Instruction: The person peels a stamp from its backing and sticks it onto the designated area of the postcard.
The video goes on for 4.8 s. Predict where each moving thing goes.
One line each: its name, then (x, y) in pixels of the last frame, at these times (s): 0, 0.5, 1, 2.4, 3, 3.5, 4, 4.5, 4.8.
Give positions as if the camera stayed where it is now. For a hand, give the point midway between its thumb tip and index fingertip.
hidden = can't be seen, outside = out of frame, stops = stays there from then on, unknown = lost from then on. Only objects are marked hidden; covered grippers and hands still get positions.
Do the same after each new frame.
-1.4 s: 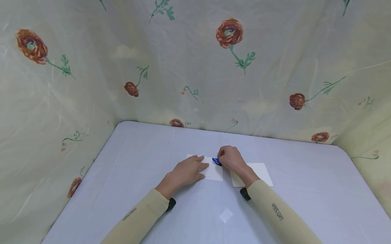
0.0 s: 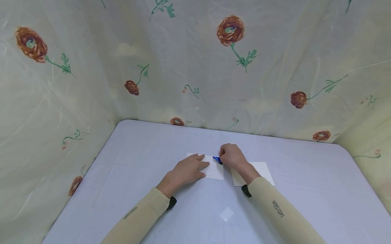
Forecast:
right hand: (227, 156) (229, 157) (228, 161) (230, 164) (229, 164) (228, 164) (227, 163) stops

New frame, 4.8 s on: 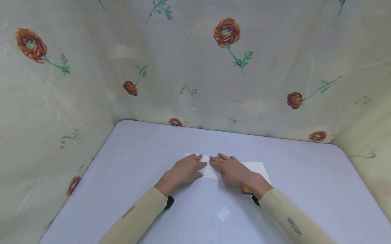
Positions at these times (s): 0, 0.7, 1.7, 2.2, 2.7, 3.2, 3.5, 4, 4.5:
right hand: (222, 163) (221, 165) (223, 163) (228, 164) (228, 165) (230, 165) (230, 165) (232, 165) (238, 165)

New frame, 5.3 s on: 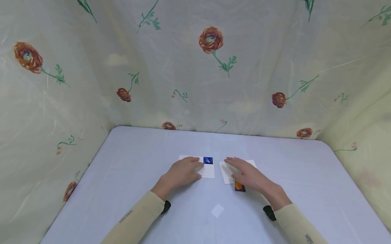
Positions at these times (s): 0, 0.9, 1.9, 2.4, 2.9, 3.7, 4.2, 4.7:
left hand: (209, 167) (225, 172) (233, 171) (234, 171) unknown
right hand: (233, 164) (241, 169) (244, 175) (243, 178) (242, 181) (244, 180) (245, 180) (248, 179)

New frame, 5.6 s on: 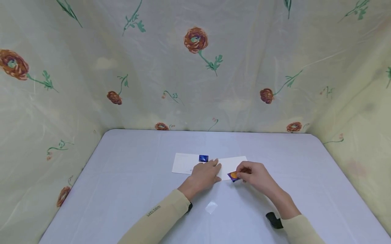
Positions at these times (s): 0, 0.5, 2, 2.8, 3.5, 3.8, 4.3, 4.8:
orange and purple stamp: (234, 176) (237, 172) (237, 171) (238, 169) (237, 169) (236, 169) (233, 171) (233, 173)
left hand: (226, 168) (226, 168) (226, 167) (226, 169) (232, 163) (232, 162) (234, 165) (234, 167)

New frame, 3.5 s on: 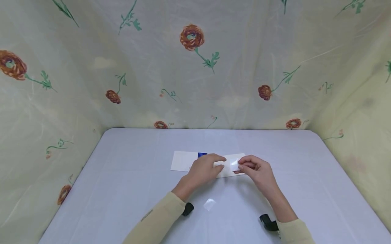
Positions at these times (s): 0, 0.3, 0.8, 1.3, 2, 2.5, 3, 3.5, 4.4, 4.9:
orange and purple stamp: (235, 166) (234, 166) (231, 169) (231, 170) (230, 169) (230, 170) (232, 166) (232, 168) (229, 161) (229, 164)

